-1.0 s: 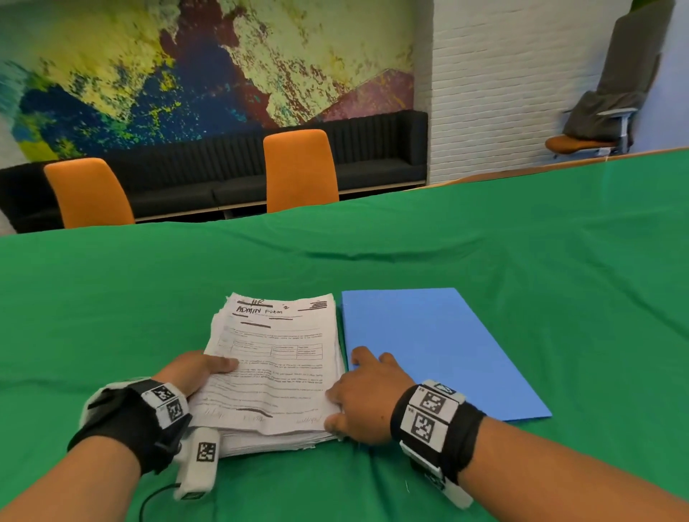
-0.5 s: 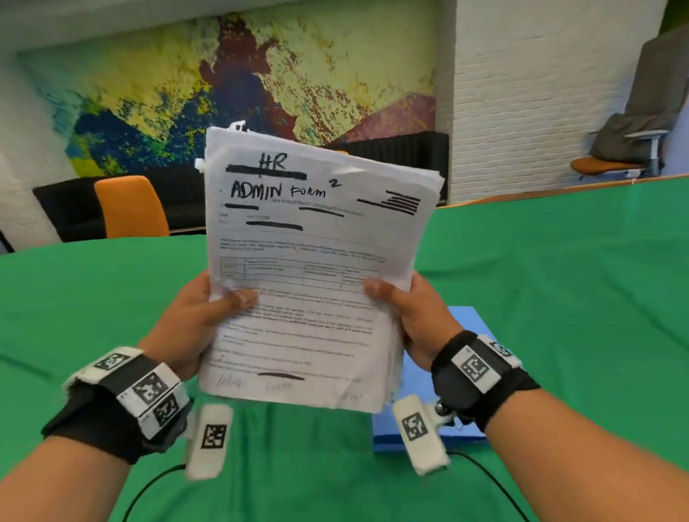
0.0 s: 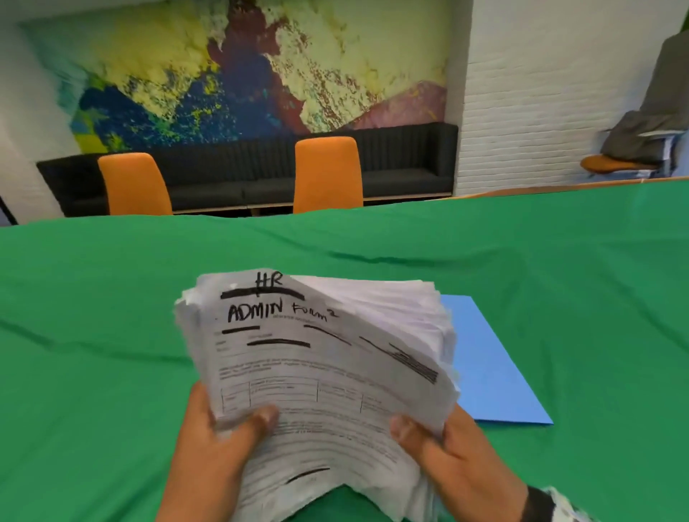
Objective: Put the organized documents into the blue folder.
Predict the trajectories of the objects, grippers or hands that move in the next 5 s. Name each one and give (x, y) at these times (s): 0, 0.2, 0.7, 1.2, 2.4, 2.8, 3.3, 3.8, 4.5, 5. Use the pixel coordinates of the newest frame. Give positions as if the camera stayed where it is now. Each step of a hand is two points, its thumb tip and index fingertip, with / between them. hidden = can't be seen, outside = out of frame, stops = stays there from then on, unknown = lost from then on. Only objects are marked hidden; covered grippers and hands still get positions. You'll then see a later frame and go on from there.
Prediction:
stack of printed documents: (321, 393) (343, 385) (419, 385) (614, 317) (427, 362) (444, 424) hidden hidden hidden hidden
blue folder: (474, 361) (474, 361) (459, 357) (448, 355) (377, 318) (427, 344) (417, 359) (406, 346) (647, 307) (638, 334)
left hand: (282, 413)/(256, 376) (299, 398)/(281, 367) (375, 395)/(333, 349) (429, 431)/(425, 353) (346, 389)/(365, 332) (404, 427)/(394, 356) (365, 361)/(350, 366) (362, 363)/(370, 354) (609, 301)/(598, 304) (595, 320)/(568, 325)
right hand: (391, 412)/(380, 369) (396, 406)/(391, 377) (479, 414)/(475, 367) (665, 321)/(660, 305) (461, 349)/(457, 346) (470, 308)/(469, 331) (470, 336)/(483, 342) (484, 351)/(487, 334) outside outside

